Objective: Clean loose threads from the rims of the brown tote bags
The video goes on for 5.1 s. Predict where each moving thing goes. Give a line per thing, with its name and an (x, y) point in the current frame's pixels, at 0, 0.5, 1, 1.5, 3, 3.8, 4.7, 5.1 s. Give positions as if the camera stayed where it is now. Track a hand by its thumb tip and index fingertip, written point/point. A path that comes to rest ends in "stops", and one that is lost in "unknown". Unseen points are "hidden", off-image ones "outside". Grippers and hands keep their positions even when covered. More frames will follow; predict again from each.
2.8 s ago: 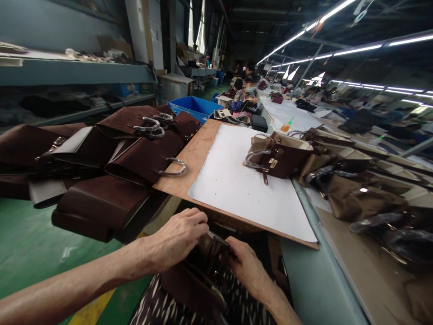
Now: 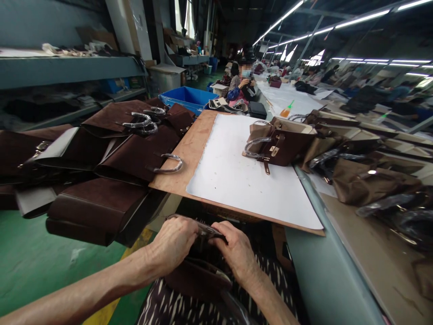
brown tote bag: (198, 268) (193, 262) (190, 259) (189, 258) (189, 260) (195, 260) (194, 288) (195, 289)
left hand: (194, 233)/(197, 241) (185, 227)/(187, 232) (183, 221)/(184, 227) (180, 219)/(178, 222) (180, 219)/(182, 223) (169, 226)/(189, 215) (190, 238)/(195, 238) (195, 237)/(198, 238)
right hand: (214, 240)/(209, 231) (213, 235)/(210, 236) (214, 230)/(210, 233) (212, 227)/(212, 233) (199, 222)/(201, 228) (202, 220)/(207, 224) (211, 240)/(216, 245) (204, 236)/(209, 244)

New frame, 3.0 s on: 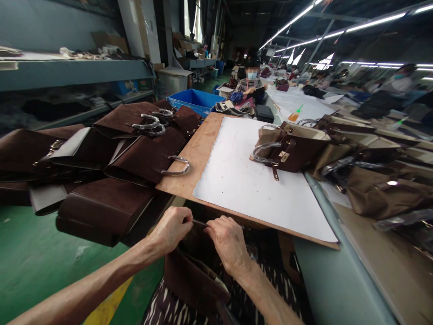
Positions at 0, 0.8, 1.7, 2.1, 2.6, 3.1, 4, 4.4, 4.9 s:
brown tote bag: (196, 269) (204, 270) (202, 299) (203, 301) (203, 296) (206, 288) (192, 293) (189, 290) (192, 288)
left hand: (188, 224)/(189, 229) (178, 232)/(197, 221) (198, 245)/(203, 246) (203, 245)/(206, 246) (202, 245)/(209, 232) (200, 241)/(195, 221) (164, 254)/(177, 242) (184, 248)/(193, 239) (185, 246)/(193, 242)
right hand: (207, 229)/(209, 235) (211, 227)/(216, 231) (220, 248)/(225, 253) (212, 244)/(217, 252) (208, 243)/(208, 237) (212, 231)/(216, 241) (226, 245)/(232, 249) (226, 242)/(233, 247) (228, 242)/(236, 246)

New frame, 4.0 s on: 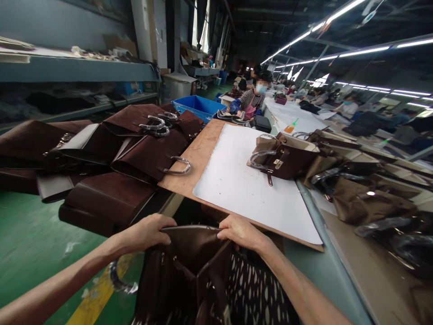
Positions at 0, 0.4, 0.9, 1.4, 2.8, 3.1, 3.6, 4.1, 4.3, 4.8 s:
left hand: (166, 243)/(177, 234) (184, 239)/(193, 231) (185, 238)/(192, 235) (196, 241)/(199, 247) (202, 232)/(205, 225) (203, 241)/(206, 234) (204, 235)/(208, 235) (209, 231)/(205, 236) (208, 231)/(205, 237) (192, 244)/(195, 237)
right hand: (222, 238)/(227, 242) (222, 236)/(228, 240) (224, 236)/(231, 240) (222, 236)/(226, 241) (215, 233)/(219, 235) (219, 235)/(220, 238) (217, 233)/(218, 236) (217, 233)/(221, 237) (217, 233)/(220, 237) (211, 233)/(212, 236)

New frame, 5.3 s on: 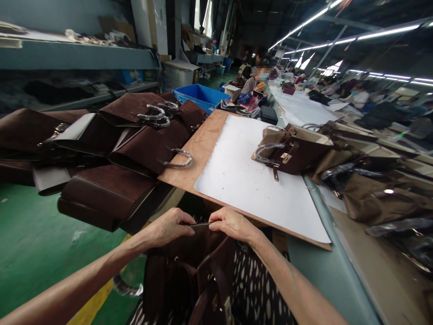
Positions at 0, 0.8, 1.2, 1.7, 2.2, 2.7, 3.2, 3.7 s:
brown tote bag: (190, 275) (189, 277) (187, 278) (188, 282) (185, 284) (190, 288) (194, 285) (199, 284)
left hand: (192, 233)/(194, 236) (192, 233)/(186, 238) (169, 242)/(173, 242) (174, 236)/(170, 246) (163, 244)/(157, 256) (168, 248)/(154, 262) (170, 249)/(155, 265) (206, 224)/(204, 229)
right hand: (214, 230)/(215, 233) (197, 233)/(201, 236) (199, 232)/(204, 237) (184, 238)/(189, 242) (182, 241)/(185, 246) (203, 240)/(208, 241) (230, 234)/(235, 242) (204, 240)/(195, 246)

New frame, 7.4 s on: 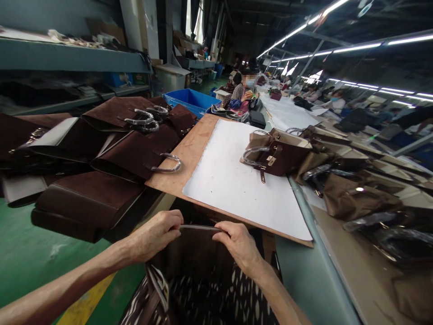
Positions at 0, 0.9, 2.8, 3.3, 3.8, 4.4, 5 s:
brown tote bag: (189, 269) (184, 271) hidden hidden (195, 269) (183, 292) (188, 291)
right hand: (215, 235)/(213, 235) (198, 227)/(203, 234) unknown

